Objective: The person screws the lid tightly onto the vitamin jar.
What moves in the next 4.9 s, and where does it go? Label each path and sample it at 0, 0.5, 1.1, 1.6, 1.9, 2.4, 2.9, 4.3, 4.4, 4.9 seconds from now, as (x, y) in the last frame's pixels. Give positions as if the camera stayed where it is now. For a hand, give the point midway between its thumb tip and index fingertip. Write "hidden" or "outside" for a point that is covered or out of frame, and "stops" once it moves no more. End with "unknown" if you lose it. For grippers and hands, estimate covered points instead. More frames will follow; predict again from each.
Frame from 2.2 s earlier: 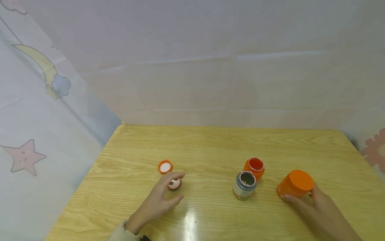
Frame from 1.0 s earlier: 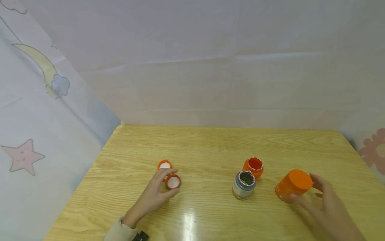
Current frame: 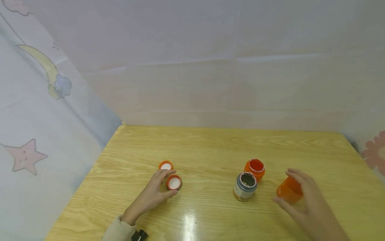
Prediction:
gray lid with orange inside: (174, 183) (174, 183) (174, 183) (174, 183) (174, 183) (174, 184) (174, 183) (180, 186) (181, 187) (184, 189)
gray vitamin jar with white label: (245, 187) (245, 187) (245, 187) (245, 186) (245, 186) (245, 187) (246, 189) (240, 201) (240, 202) (236, 206)
left hand: (181, 183) (179, 183) (179, 184) (178, 184) (178, 184) (178, 186) (179, 185) (185, 189) (186, 189) (189, 191)
right hand: (285, 185) (272, 185) (258, 187) (252, 188) (250, 187) (249, 187) (249, 188) (243, 202) (242, 203) (238, 206)

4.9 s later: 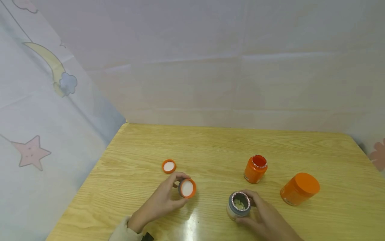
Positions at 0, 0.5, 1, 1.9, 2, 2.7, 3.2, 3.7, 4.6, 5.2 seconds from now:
gray lid with orange inside: (187, 188) (190, 190) (191, 191) (193, 193) (194, 193) (196, 195) (198, 196) (200, 198) (204, 201) (207, 202)
gray vitamin jar with white label: (239, 206) (236, 209) (233, 211) (232, 213) (232, 213) (230, 214) stops
left hand: (192, 191) (195, 193) (196, 194) (200, 195) (200, 196) (201, 198) (204, 199) (206, 200) (210, 203) (211, 206)
right hand: (242, 206) (238, 211) (236, 213) (234, 214) (234, 214) (232, 215) (231, 217) stops

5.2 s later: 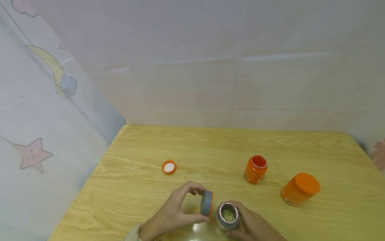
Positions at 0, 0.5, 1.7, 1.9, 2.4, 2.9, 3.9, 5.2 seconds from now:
gray lid with orange inside: (207, 203) (210, 203) (222, 211) (223, 212) stops
gray vitamin jar with white label: (228, 216) (227, 216) (227, 222) stops
left hand: (211, 206) (214, 207) (228, 214) (230, 216) stops
right hand: (230, 219) (227, 219) (224, 219) stops

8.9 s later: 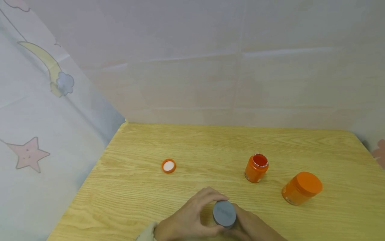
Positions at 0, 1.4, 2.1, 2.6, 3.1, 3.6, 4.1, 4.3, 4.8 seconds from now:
gray lid with orange inside: (224, 213) (225, 213) (224, 214) (224, 205) (224, 185) (223, 170) (221, 161) (221, 158) (221, 155)
gray vitamin jar with white label: (226, 223) (226, 223) (226, 223) (225, 216) (224, 196) (223, 182) (221, 172) (221, 169) (220, 165)
left hand: (231, 215) (231, 217) (231, 218) (230, 209) (232, 187) (230, 171) (228, 162) (227, 158) (227, 154)
right hand: (224, 220) (224, 218) (224, 219) (231, 210) (248, 194) (261, 184) (266, 175) (266, 171) (264, 165)

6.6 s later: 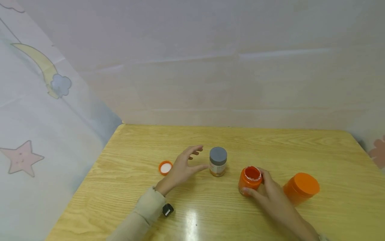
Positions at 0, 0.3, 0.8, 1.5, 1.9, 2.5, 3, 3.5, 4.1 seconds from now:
small orange jar: (250, 181) (247, 186) (242, 193) (240, 196) (241, 196) (241, 196) (240, 196) (240, 199) (241, 203)
small orange lid with white liner: (165, 168) (165, 168) (165, 168) (165, 168) (165, 168) (165, 169) (165, 169) (167, 171) (172, 174)
left hand: (210, 157) (202, 157) (191, 158) (180, 160) (176, 162) (174, 166) (173, 168) (177, 170) (181, 173)
right hand: (252, 178) (249, 183) (242, 193) (240, 197) (241, 196) (241, 196) (240, 196) (240, 200) (240, 203)

